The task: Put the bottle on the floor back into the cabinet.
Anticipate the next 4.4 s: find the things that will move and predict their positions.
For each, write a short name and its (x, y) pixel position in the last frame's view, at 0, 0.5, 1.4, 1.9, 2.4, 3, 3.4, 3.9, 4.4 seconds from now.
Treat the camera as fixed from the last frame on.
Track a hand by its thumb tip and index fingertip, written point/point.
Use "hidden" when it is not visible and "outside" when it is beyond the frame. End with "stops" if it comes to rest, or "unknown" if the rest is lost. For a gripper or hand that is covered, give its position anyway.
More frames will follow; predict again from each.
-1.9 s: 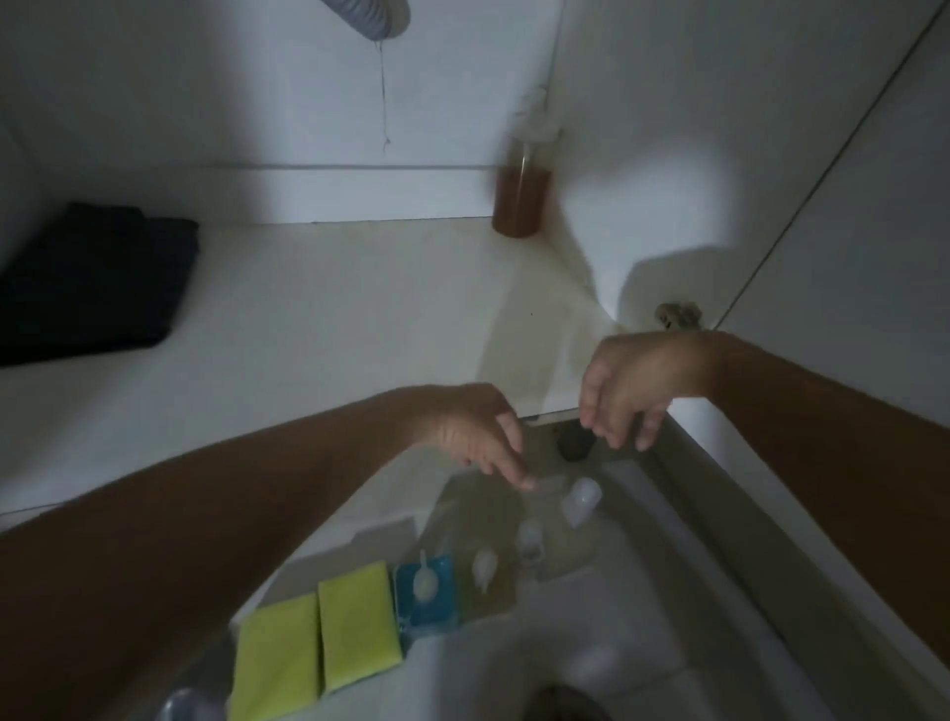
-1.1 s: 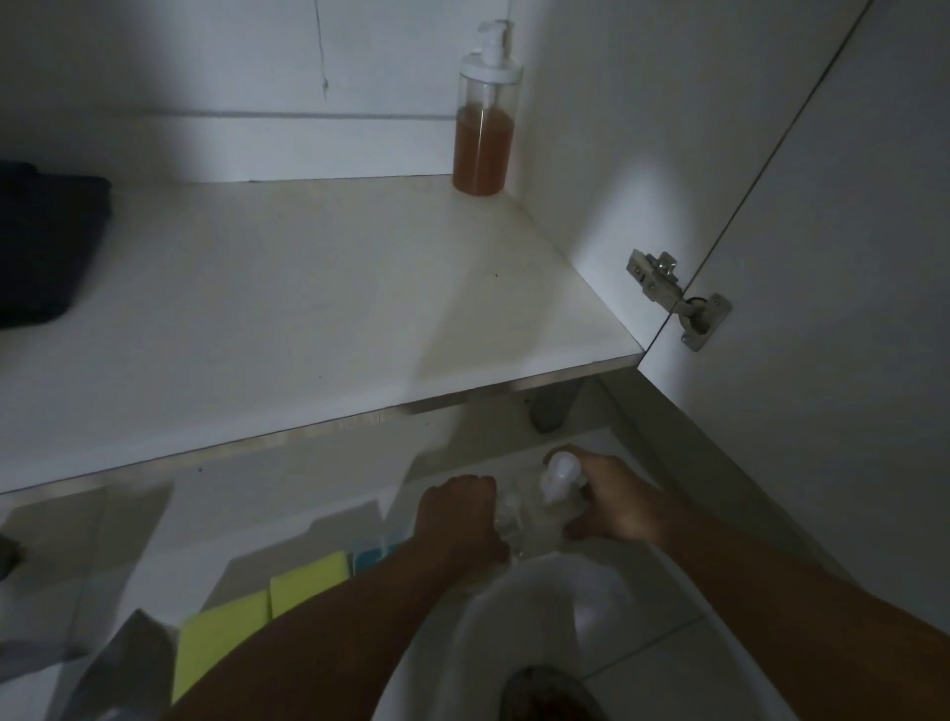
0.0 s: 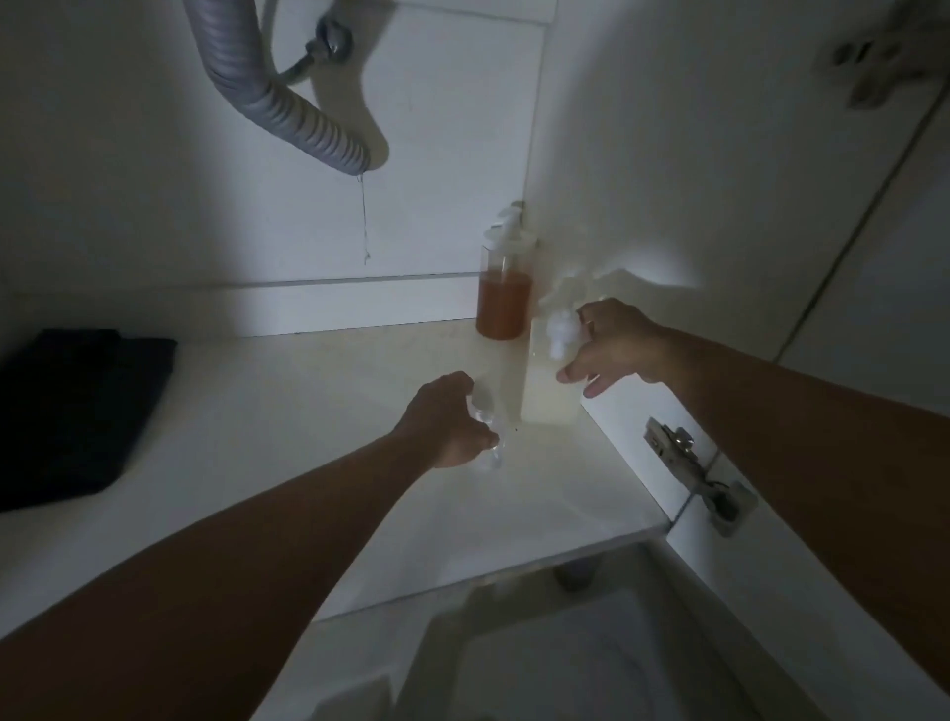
white pump bottle: (552, 372) (519, 324) (516, 312) stops
small clear pump bottle: (487, 427) (492, 376) (534, 345) (536, 334) stops
yellow soap pump bottle: outside outside outside outside outside outside outside (578, 528) (567, 389)
blue soap pump bottle: outside outside outside outside outside outside outside (484, 585) (524, 429)
left hand: (499, 438)/(480, 392) (499, 381)/(488, 347) (529, 357)/(508, 332) (548, 363)/(516, 341) (487, 469)/(467, 450) outside outside (487, 619)/(487, 528) (529, 447)/(524, 389)
right hand: (559, 388)/(564, 345) (513, 331)/(530, 312) (531, 325)/(540, 315) (558, 306)/(555, 295) (517, 440)/(519, 414) outside/(440, 709) outside/(468, 692) (606, 544)/(576, 484) (571, 398)/(558, 350)

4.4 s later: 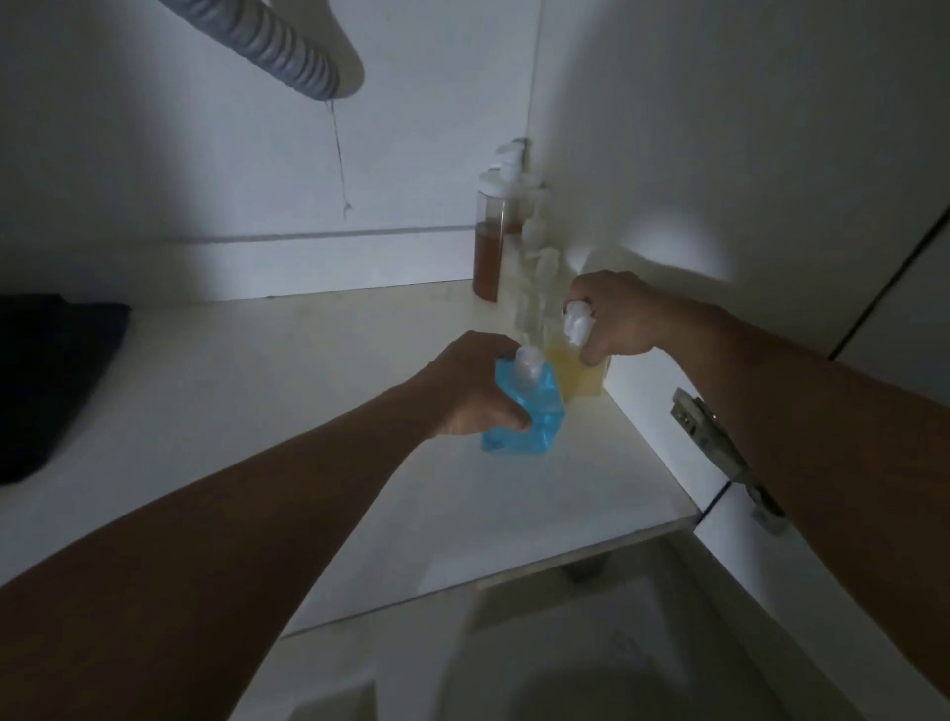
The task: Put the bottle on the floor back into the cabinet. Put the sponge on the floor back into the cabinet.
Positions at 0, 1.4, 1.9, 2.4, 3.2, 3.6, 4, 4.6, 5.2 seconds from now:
yellow soap pump bottle: (576, 357) (548, 327) stops
blue soap pump bottle: (524, 404) (585, 366) (586, 353) stops
pair of yellow sponges: outside outside outside outside outside (397, 459) (438, 371) (431, 296) (419, 291)
left hand: (530, 425)/(525, 356) (590, 409)/(545, 341) (362, 620)/(352, 575) outside outside/(140, 696) (358, 531)/(365, 400) (416, 398)/(412, 347) (410, 304)/(414, 293) (395, 328)/(387, 294)
right hand: (582, 366)/(566, 311) (599, 325)/(591, 303) (390, 600)/(388, 562) outside outside/(205, 719) (450, 512)/(404, 428) (479, 387)/(451, 354) (458, 301)/(439, 285) (442, 315)/(414, 291)

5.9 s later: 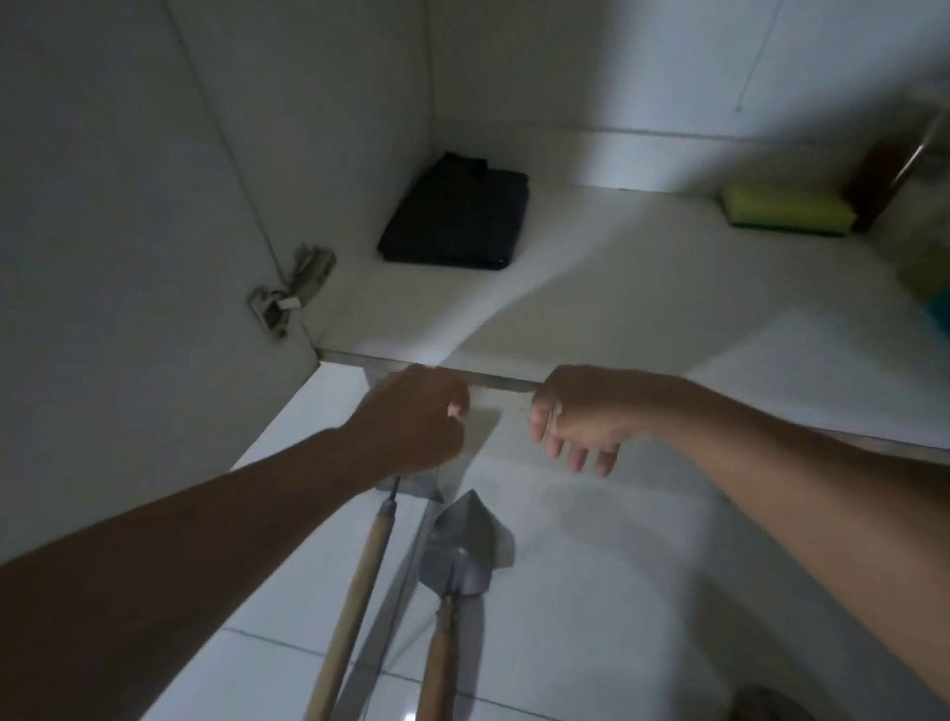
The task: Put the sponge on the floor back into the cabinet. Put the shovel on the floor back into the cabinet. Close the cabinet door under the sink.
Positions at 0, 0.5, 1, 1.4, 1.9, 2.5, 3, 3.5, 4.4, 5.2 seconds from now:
small hoe with long wooden handle: (361, 587) (336, 628) (322, 621) (346, 479) (594, 264) (635, 222) (632, 217) (687, 177) stops
hand shovel with wooden handle: (450, 595) (448, 600) (464, 576) (519, 425) (724, 248) (703, 234) (691, 227) (701, 208) stops
left hand: (452, 425)/(470, 418) (365, 616)/(390, 499) (347, 592)/(367, 479) (377, 462)/(386, 319) (600, 234)/(617, 167) (635, 203)/(637, 181) (633, 196)/(619, 176) (693, 186)/(665, 173) unknown
right hand: (555, 429)/(543, 442) (419, 654)/(449, 556) (464, 650)/(460, 558) (523, 492)/(510, 413) (719, 271)/(712, 254) (699, 247)/(696, 232) (678, 235)/(684, 222) (779, 192)/(785, 187) unknown

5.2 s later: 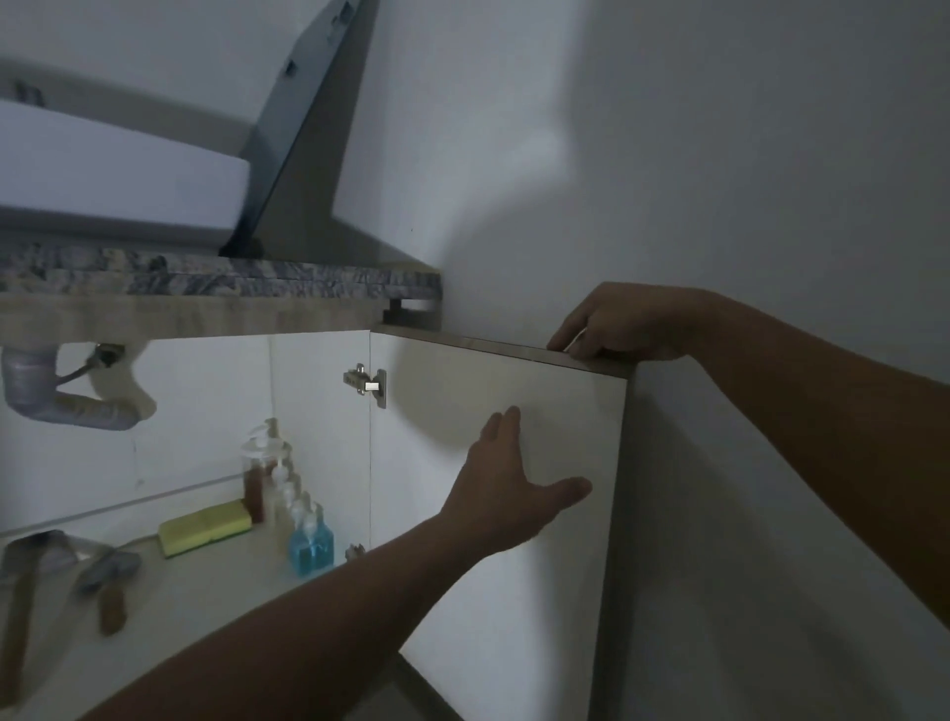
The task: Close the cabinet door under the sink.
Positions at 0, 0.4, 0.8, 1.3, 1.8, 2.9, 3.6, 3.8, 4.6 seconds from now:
right wood-grain cabinet door: (497, 520) (439, 534) (269, 564) (204, 538) (217, 492) outside stops
left hand: (592, 477)/(521, 402) (520, 457)/(456, 423) (197, 462)/(204, 460) (14, 483)/(32, 349) (11, 425)/(0, 332) outside unknown
right hand: (580, 355)/(554, 358) (449, 360)/(433, 352) (255, 352)/(272, 349) (191, 357)/(205, 336) (185, 380)/(204, 321) (17, 435)/(15, 361) unknown

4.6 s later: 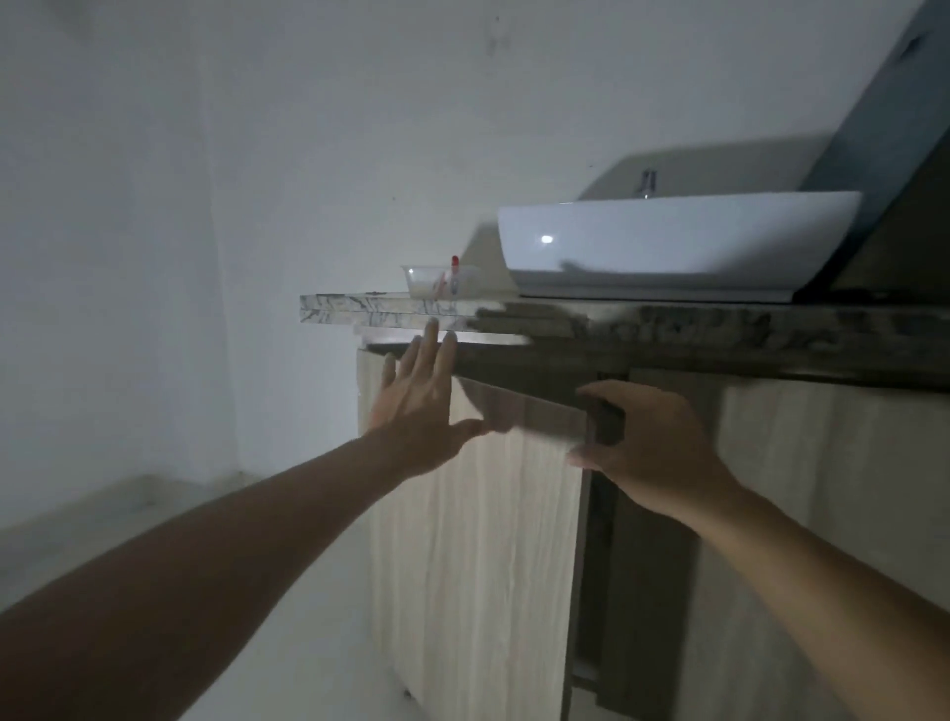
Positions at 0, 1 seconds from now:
left wood-grain cabinet door: (472, 543) (477, 492)
left hand: (493, 426)/(453, 332) (534, 465)/(548, 371)
right hand: (561, 453)/(567, 400) (613, 402)/(732, 388)

